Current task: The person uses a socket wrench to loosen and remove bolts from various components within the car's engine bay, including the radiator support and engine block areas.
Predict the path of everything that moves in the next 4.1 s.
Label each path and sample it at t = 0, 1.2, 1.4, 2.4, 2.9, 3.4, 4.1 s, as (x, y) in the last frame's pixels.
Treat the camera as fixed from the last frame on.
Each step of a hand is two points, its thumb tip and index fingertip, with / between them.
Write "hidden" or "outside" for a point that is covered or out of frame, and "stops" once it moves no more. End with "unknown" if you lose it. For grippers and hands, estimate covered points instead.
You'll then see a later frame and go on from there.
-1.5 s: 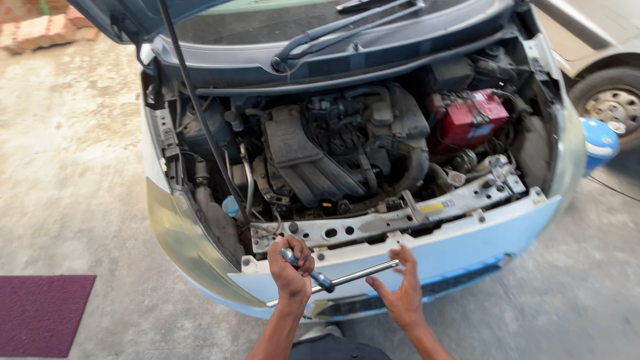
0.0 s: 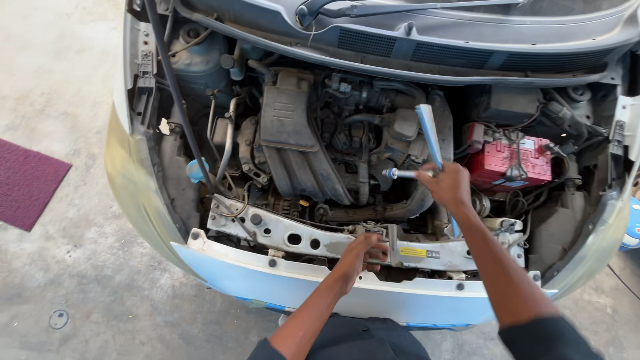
chrome T-handle socket wrench: (436, 172) (387, 158) (390, 157) (390, 162) (405, 168) (401, 162) (396, 165)
left hand: (373, 236)/(380, 239) (361, 166)/(366, 140) (370, 153)/(370, 135) (402, 193)/(396, 204) (384, 187)/(375, 179) (391, 171)/(388, 166) (394, 170)/(390, 170)
right hand: (417, 173)/(424, 170) (380, 166)/(389, 162) (383, 167)/(389, 161) (378, 148)/(377, 149) (400, 137)/(396, 152) (386, 152)/(387, 153) (385, 163)/(406, 148)

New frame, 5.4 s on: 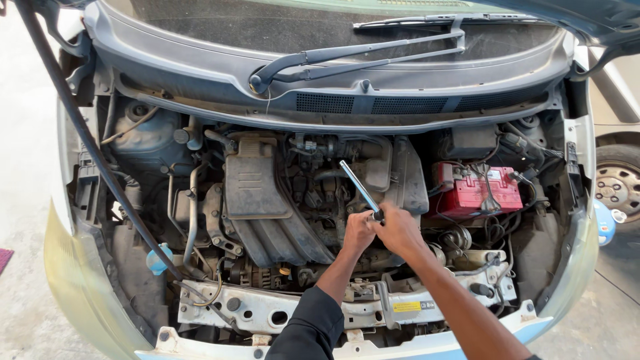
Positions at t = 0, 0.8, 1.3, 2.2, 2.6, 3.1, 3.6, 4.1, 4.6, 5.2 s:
right hand: (372, 223)/(381, 207) (384, 227)/(371, 223) (369, 221)/(369, 211) (378, 228)/(370, 225) (370, 224)/(380, 210) (368, 218)/(383, 197) (375, 221)/(389, 202) (388, 229)/(373, 223) (373, 225)/(386, 196) (371, 227)/(375, 219)

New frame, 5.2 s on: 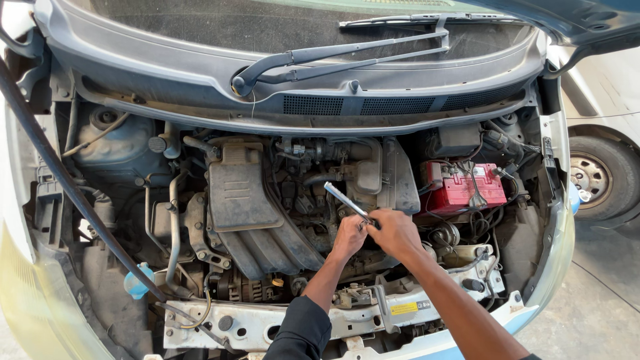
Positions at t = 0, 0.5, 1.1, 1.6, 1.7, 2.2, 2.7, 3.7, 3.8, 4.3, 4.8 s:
right hand: (369, 229)/(372, 221) (361, 229)/(372, 195) (386, 217)/(392, 199) (381, 232)/(365, 222) (382, 224)/(387, 199) (365, 230)/(387, 220) (377, 227)/(387, 204) (383, 220)/(373, 212) (379, 220)/(410, 198) (387, 230)/(375, 213) (370, 244)/(372, 229)

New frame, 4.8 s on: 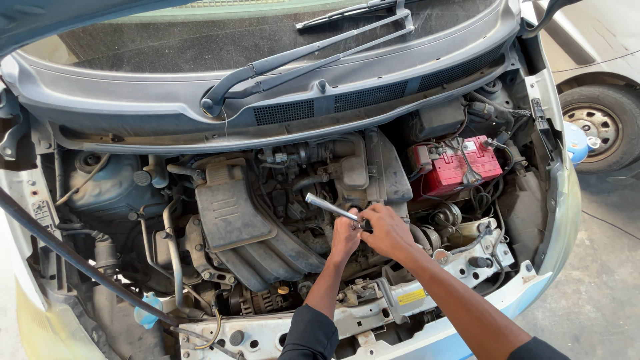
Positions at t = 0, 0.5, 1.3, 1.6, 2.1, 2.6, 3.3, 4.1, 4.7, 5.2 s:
chrome T-handle socket wrench: (364, 222) (359, 220) (367, 224) (363, 227) (360, 225) (360, 225) (362, 219) (364, 223) (394, 223) (454, 328)
left hand: (362, 220)/(356, 222) (359, 214)/(355, 216) (363, 227)/(363, 221) (362, 225)/(361, 215) (360, 223)/(356, 220) (364, 219)/(360, 216) (360, 216)/(353, 220) (363, 218)/(356, 214) (353, 229)/(341, 213) (331, 224)/(326, 227)
right hand: (361, 236)/(362, 220) (359, 218)/(371, 192) (363, 230)/(363, 220) (367, 236)/(355, 237) (365, 227)/(352, 226) (353, 234)/(352, 205) (354, 222)/(360, 220) (353, 228)/(354, 197) (382, 226)/(387, 226) (439, 321)/(446, 322)

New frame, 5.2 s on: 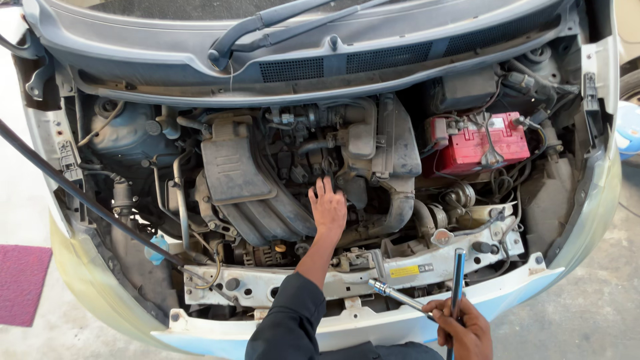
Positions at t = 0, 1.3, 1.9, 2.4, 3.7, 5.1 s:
chrome T-handle socket wrench: (452, 318) (424, 288) (403, 292) (414, 325) (512, 215) (498, 223)
left hand: (341, 197)/(336, 200) (345, 227)/(371, 234) (331, 252)/(339, 267) (332, 287)/(344, 303) (477, 247)/(471, 237) (483, 234)/(472, 227)
right hand: (438, 309)/(444, 311) (420, 273)/(429, 274) (395, 276)/(398, 280) (401, 330)/(411, 321) (534, 234)/(532, 221) (518, 236)/(504, 237)

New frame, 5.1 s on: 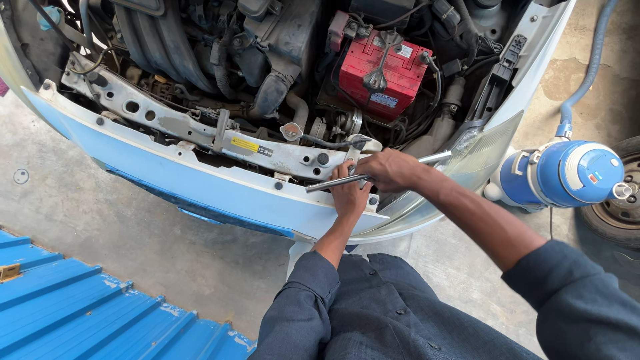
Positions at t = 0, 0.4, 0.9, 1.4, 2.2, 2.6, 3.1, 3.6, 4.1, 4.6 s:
chrome T-handle socket wrench: (378, 172) (372, 161) (389, 169) (386, 160) (401, 157) (400, 164) (392, 162) (385, 164) (393, 173) (395, 166)
left hand: (370, 186)/(361, 173) (370, 181)/(368, 172) (376, 181)/(373, 169) (379, 180)/(372, 169) (384, 172)/(378, 160) (382, 175)/(379, 161) (381, 175)/(379, 163) (382, 173)/(383, 165) (389, 180)/(385, 177) (385, 175)/(380, 174)
right hand: (376, 181)/(364, 176) (367, 168)/(368, 164) (393, 175)/(377, 175) (379, 165)/(388, 161) (396, 166)/(397, 159) (391, 169)/(395, 160) (389, 169)/(390, 165) (376, 167)/(378, 161) (385, 177)/(398, 159) (383, 165)/(400, 147)

